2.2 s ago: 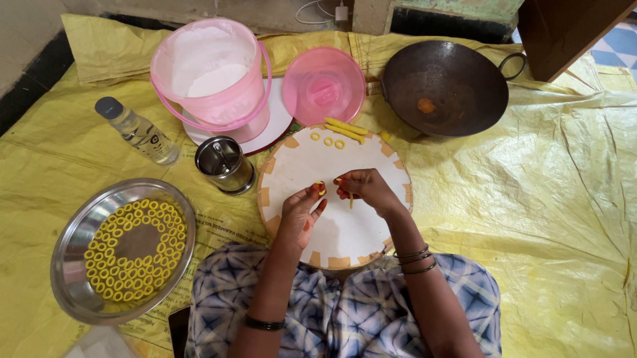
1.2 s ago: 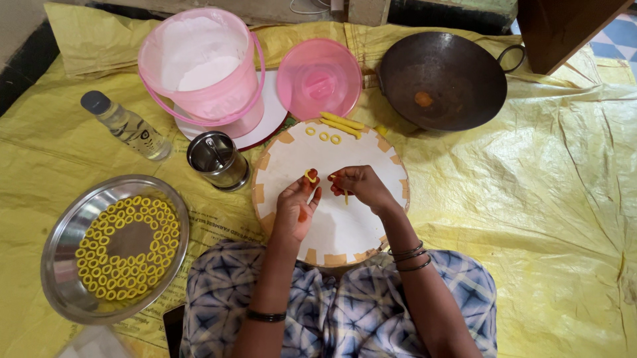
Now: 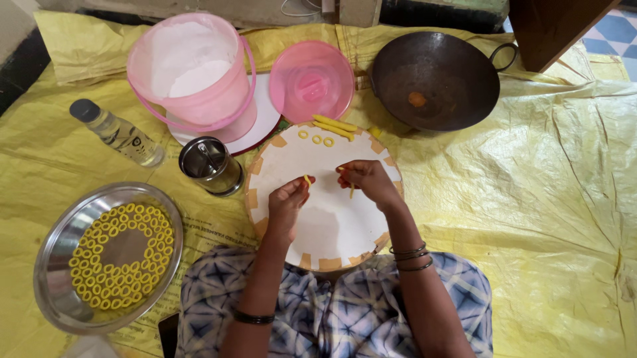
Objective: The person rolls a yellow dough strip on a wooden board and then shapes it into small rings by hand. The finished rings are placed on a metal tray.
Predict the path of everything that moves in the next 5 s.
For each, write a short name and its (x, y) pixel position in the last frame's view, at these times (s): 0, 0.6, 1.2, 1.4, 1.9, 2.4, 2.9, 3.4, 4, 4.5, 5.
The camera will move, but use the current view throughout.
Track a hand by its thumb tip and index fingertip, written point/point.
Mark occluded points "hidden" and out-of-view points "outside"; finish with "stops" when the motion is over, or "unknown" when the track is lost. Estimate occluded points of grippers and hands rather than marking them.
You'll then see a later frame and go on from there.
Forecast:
yellow dough ring: (308, 181) (311, 166) (314, 153) stops
thin yellow dough strip: (351, 189) (361, 186) (357, 184) (357, 185) (357, 185) (357, 185) (358, 186) (343, 180) (351, 176) (344, 173) (336, 171)
left hand: (308, 182)/(314, 180) (302, 157)/(302, 155) (318, 160)/(311, 160) (317, 156)/(313, 156) (312, 156)/(315, 152) (305, 155)/(310, 152) (306, 148)/(310, 145) (334, 181)/(336, 175) (327, 182)/(334, 184) (331, 177)/(337, 179) (324, 169)/(330, 164)

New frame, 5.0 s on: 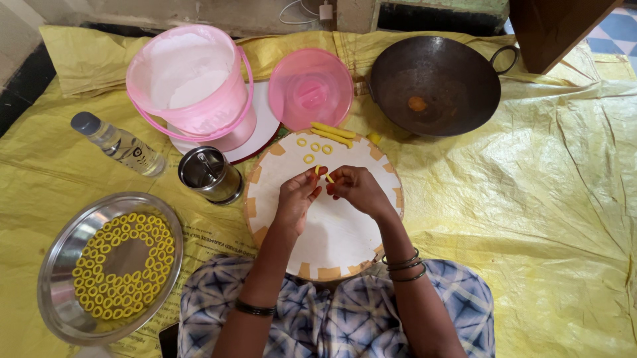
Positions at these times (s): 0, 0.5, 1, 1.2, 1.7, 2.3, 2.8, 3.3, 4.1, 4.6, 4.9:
thin yellow dough strip: (326, 177) (327, 182) hidden hidden hidden hidden hidden hidden (342, 196) stops
yellow dough ring: hidden hidden (325, 183) (321, 181) (315, 178) (310, 175) (308, 173) (311, 175) (314, 176) (319, 185) (320, 180)
left hand: (314, 175)/(321, 170) (322, 185)/(323, 175) (321, 192)/(323, 186) (315, 188)/(314, 186) (310, 180)/(314, 179) (312, 184)/(312, 175) (307, 182)/(310, 175) (308, 180)/(311, 175) (312, 182)/(316, 178) (314, 182)/(319, 183) (320, 183)/(312, 174)
right hand: (329, 187)/(329, 183) (332, 195)/(328, 189) (334, 193)/(330, 191) (337, 185)/(333, 186) (335, 182)/(334, 187) (334, 183)/(333, 188) (333, 183)/(332, 188) (333, 183)/(333, 188) (334, 175)/(324, 164) (328, 187)/(321, 180) (326, 178)/(321, 174)

